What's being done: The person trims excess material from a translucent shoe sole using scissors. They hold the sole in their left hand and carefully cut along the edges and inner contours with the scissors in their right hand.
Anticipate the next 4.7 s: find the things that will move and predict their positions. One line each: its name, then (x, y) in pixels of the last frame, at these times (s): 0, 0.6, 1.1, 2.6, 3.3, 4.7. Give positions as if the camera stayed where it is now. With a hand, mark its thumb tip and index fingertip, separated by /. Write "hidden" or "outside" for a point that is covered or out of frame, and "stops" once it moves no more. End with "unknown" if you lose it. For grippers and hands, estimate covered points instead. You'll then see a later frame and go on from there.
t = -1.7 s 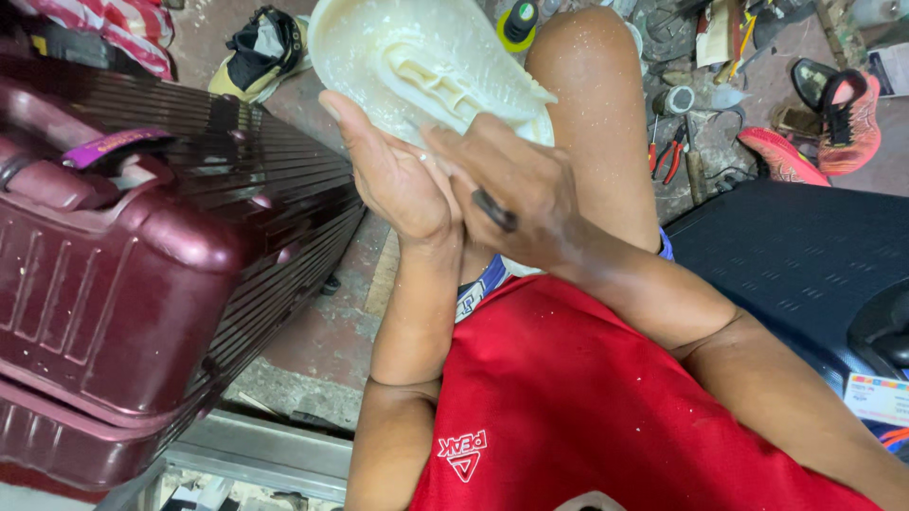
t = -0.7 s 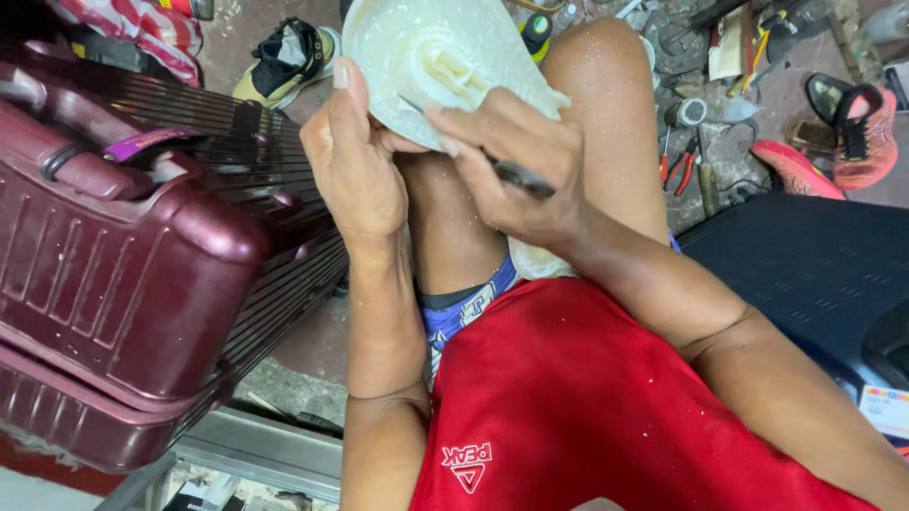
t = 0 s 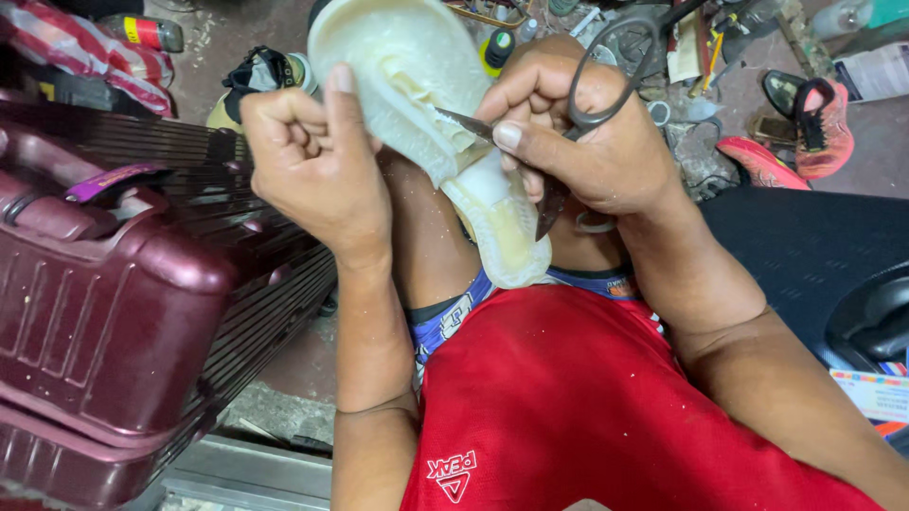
shoe with peeled-back translucent sole: (443, 142) (445, 115) (433, 112) (377, 145) (380, 151) (393, 156)
black-handled scissors: (547, 135) (501, 142) (499, 130) (447, 210) (439, 233) (445, 253)
left hand: (341, 73)/(322, 114) (434, 146)/(407, 129) (311, 144)/(339, 166) (303, 158)/(352, 159) (312, 174)/(363, 164) (337, 184)/(375, 192)
right hand: (502, 134)/(490, 121) (462, 153)/(444, 135) (459, 138)/(444, 120) (419, 217)/(404, 195) (411, 213)/(409, 206) (440, 226)/(400, 198)

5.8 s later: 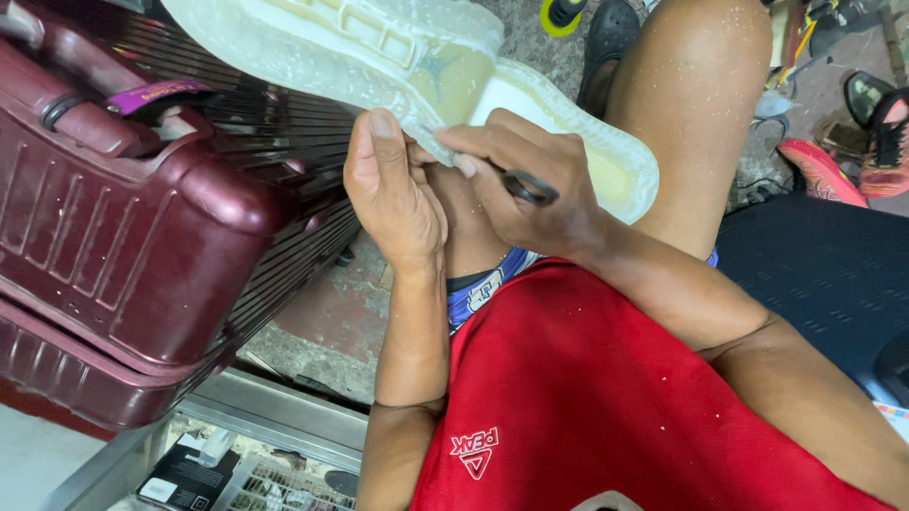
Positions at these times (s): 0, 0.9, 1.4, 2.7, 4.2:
black-handled scissors: (500, 172) (491, 190) (498, 169) stops
left hand: (379, 114)/(409, 127) (385, 123)/(411, 143) (377, 127)/(402, 140) (391, 122)/(414, 147) (382, 127)/(405, 143)

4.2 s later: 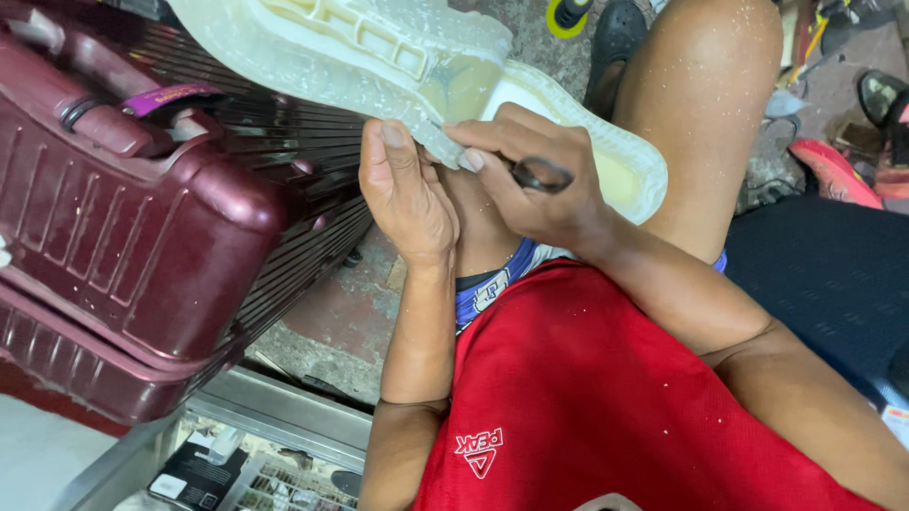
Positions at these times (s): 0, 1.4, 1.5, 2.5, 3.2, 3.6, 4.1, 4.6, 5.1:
shoe with peeled-back translucent sole: (454, 88) (460, 85) (465, 95) (465, 82) (466, 95) (463, 85) (461, 72) (464, 77) (469, 75)
black-handled scissors: (508, 165) (494, 199) (506, 197) (523, 177) (510, 188) (517, 180) (505, 161) (514, 164) (502, 174)
left hand: (389, 124)/(412, 139) (391, 116)/(414, 120) (390, 113)/(412, 115) (398, 116)/(399, 96) (389, 116)/(394, 88) (390, 109)/(393, 79) (396, 98)/(394, 80) (377, 80)/(386, 53) (386, 82)/(386, 55)
right hand: (475, 159)/(450, 131) (490, 182)/(460, 136) (482, 178)/(453, 143) (487, 164)/(464, 134) (483, 178)/(456, 152) (487, 168)/(459, 140) (494, 141)/(458, 107) (480, 151)/(460, 122) (476, 160)/(462, 123)

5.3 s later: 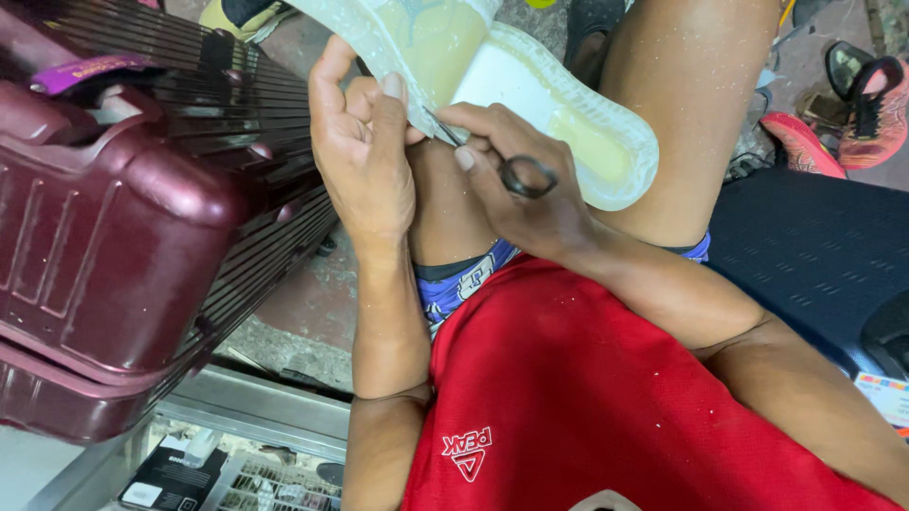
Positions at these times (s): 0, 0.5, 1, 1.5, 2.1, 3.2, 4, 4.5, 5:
shoe with peeled-back translucent sole: (452, 50) (448, 54) (448, 62) (445, 61) (439, 72) (442, 72) (459, 79) (582, 99) (586, 94)
black-handled scissors: (494, 160) (496, 169) (489, 181) (476, 183) (488, 171) (636, 179) (568, 185) (544, 189) (565, 189)
left hand: (393, 75)/(360, 33) (370, 80)/(351, 40) (367, 74)/(350, 36) (369, 73)/(351, 36) (357, 91)/(338, 50) (359, 91)/(348, 61) (482, 170)/(432, 135) (349, 152)/(376, 184) (345, 200)/(356, 215)
right hand: (467, 153)/(450, 110) (479, 157)/(467, 126) (469, 152)/(452, 116) (468, 144)/(442, 109) (456, 152)/(437, 115) (596, 188)/(571, 154) (534, 186)/(519, 176) (524, 188)/(507, 171) (534, 191)/(512, 174)

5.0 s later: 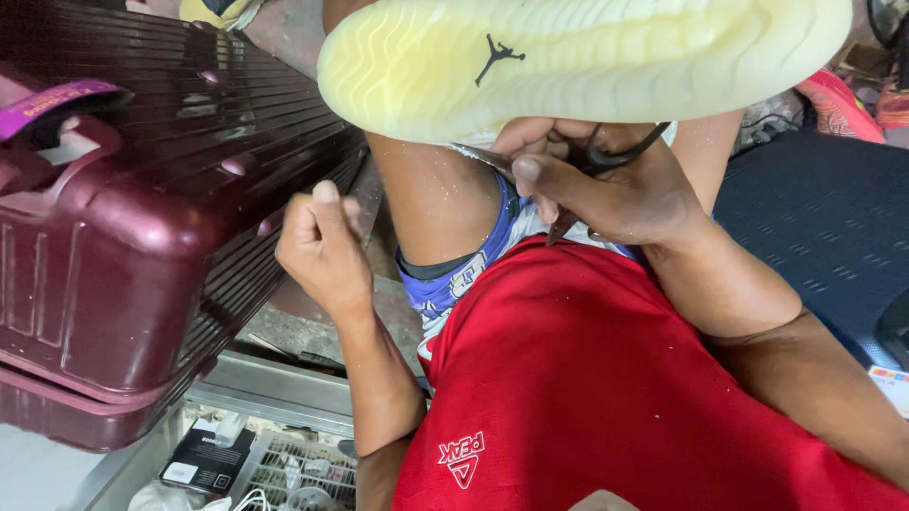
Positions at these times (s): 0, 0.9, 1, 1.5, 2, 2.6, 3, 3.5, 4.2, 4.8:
shoe with peeled-back translucent sole: (575, 60) (452, 51) (466, 29) (438, 83) (440, 35) (441, 28) (448, 26) (452, 27) (449, 23) (454, 19)
black-handled scissors: (554, 168) (773, 56) (775, 50) (850, 47) outside outside outside outside (571, 3) outside
left hand: (330, 182)/(343, 196) (392, 28)/(412, 4) (395, 21)/outside (349, 49)/(387, 79) outside outside outside outside outside outside
right hand: (521, 170)/(497, 152) (717, 47)/(699, 20) (712, 54)/(702, 20) (746, 45)/(740, 13) outside outside outside outside outside outside

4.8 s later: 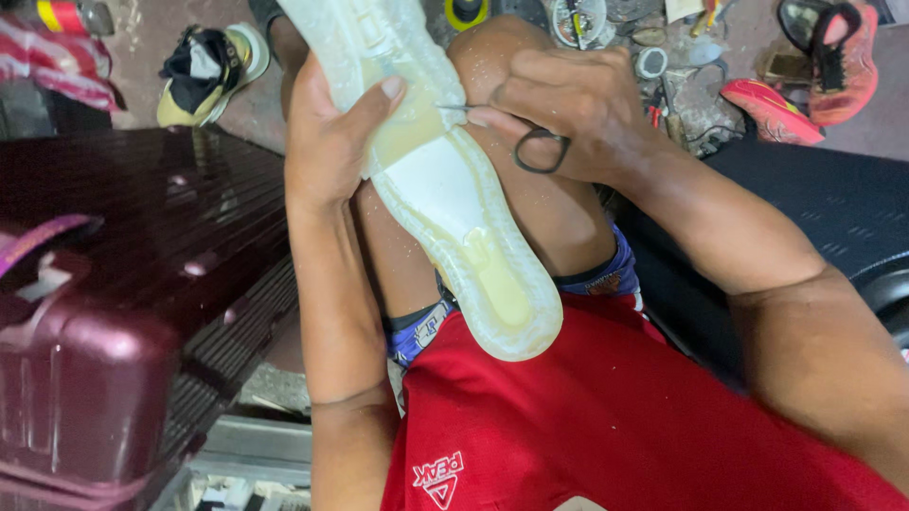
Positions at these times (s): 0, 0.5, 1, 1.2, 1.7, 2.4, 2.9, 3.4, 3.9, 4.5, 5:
shoe with peeled-back translucent sole: (423, 145) (417, 146) (410, 145) (416, 138) (466, 119) (416, 122) (404, 127) (404, 130) (405, 133) (414, 136) (415, 131)
black-handled scissors: (518, 128) (512, 131) (515, 139) (521, 129) (556, 127) (517, 112) (503, 131) (495, 130) (494, 119) (503, 123) (509, 113)
left hand: (395, 84)/(381, 28) (396, 85)/(384, 36) (377, 72)/(368, 24) (383, 79)/(373, 36) (465, 122)/(446, 58) (393, 78)/(396, 53) (372, 71)/(379, 49) (379, 84)/(381, 66) (388, 91)/(388, 69) stops
right hand: (482, 121)/(515, 112) (485, 129)/(517, 119) (476, 134)/(504, 121) (495, 131)/(523, 115) (521, 124)/(529, 111) (483, 106)/(488, 88) (470, 127)/(476, 101) (472, 119)/(467, 92) (473, 119)/(465, 89) (472, 116)/(475, 89) (480, 115)/(481, 89)

